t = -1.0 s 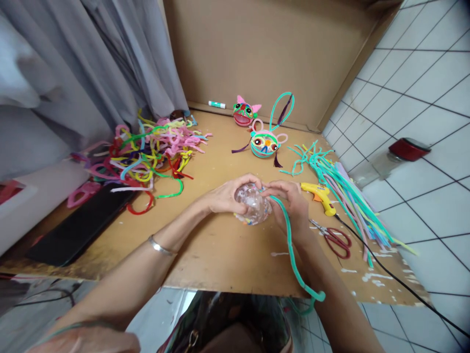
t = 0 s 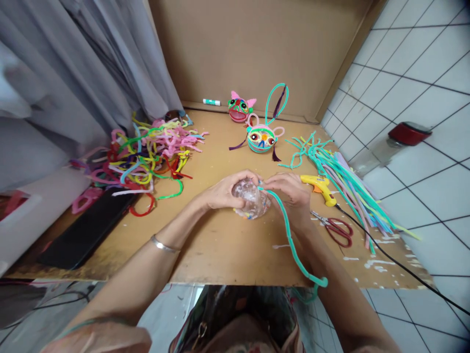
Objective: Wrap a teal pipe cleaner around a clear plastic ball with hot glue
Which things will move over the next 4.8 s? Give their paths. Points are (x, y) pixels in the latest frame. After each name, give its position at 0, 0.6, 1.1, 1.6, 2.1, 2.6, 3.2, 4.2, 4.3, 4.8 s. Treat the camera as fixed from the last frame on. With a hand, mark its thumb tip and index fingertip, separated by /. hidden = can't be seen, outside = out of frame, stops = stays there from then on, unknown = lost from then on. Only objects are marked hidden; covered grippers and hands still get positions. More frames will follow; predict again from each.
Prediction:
long teal pipe cleaner: (297, 259) (288, 262) (288, 262) (288, 262) (290, 261) (292, 261) (292, 260) (294, 259) (293, 260) (292, 256)

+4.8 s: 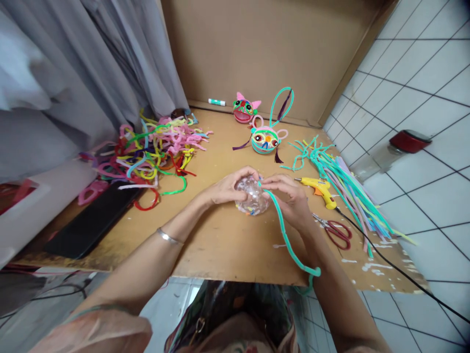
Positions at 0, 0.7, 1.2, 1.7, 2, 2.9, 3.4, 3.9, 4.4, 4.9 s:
clear plastic ball: (252, 196) (252, 194) (251, 193) (253, 191) (253, 192) (255, 191) (257, 186) (255, 184) (254, 183) (260, 187)
long teal pipe cleaner: (293, 255) (300, 247) (282, 256) (283, 254) (286, 252) (287, 252) (285, 254) (285, 255) (290, 244) (331, 220)
left hand: (249, 200)/(256, 182) (250, 192)/(251, 177) (249, 187)/(250, 174) (252, 186)/(251, 175) (253, 186)/(253, 176) (252, 184)/(257, 176) (263, 200)/(257, 176) (263, 199)/(255, 175) (262, 196)/(253, 175) (267, 199)/(258, 175)
right hand: (262, 194)/(258, 190) (263, 190)/(255, 181) (244, 203)/(252, 177) (246, 201)/(256, 176) (247, 202)/(259, 171) (246, 200)/(265, 171) (244, 202)/(265, 171) (245, 201)/(261, 170) (252, 198)/(257, 173) (283, 179)/(269, 169)

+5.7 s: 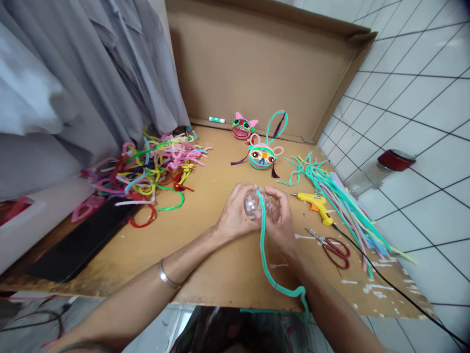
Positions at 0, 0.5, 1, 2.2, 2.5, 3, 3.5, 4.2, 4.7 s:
clear plastic ball: (257, 206) (257, 206) (258, 208) (252, 202) (250, 199) (247, 194) stops
long teal pipe cleaner: (285, 291) (308, 289) (310, 285) (294, 275) (292, 264) (288, 255) (286, 250) stops
yellow hot glue gun: (316, 204) (316, 204) (316, 204) (316, 204) (316, 204) (313, 195) (279, 181) (268, 186) (266, 185)
left hand: (259, 216)/(258, 192) (263, 218)/(257, 189) (263, 220)/(263, 195) (259, 214)/(256, 192) (257, 211)/(253, 188) (255, 206)/(249, 184) (253, 202)/(245, 181) stops
right hand: (257, 210)/(266, 193) (269, 201)/(265, 201) (270, 200)/(266, 201) (277, 199)/(274, 190) (308, 201)/(322, 199) (309, 197)/(323, 195) (284, 185)/(293, 183) (280, 190)/(287, 187) (278, 191)/(286, 187)

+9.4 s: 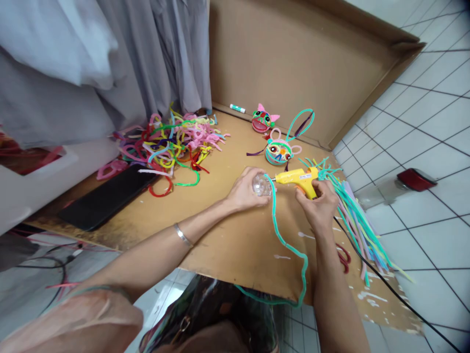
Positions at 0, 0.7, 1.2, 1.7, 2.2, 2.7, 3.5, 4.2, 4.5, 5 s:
long teal pipe cleaner: (295, 251) (295, 250) (294, 252) (296, 250) (295, 252) (296, 251) (292, 250) (295, 249) (295, 249) (323, 235)
yellow hot glue gun: (299, 178) (299, 178) (298, 178) (299, 177) (300, 178) (300, 178) (307, 188) (311, 199) stops
right hand: (297, 189)/(306, 188) (297, 189)/(305, 189) (298, 188)/(305, 188) (299, 189)/(306, 188) (300, 188)/(306, 188) (300, 189)/(306, 188) (305, 192)/(307, 196) (286, 195)/(293, 181) (274, 198)/(275, 186) (283, 192)/(278, 191)

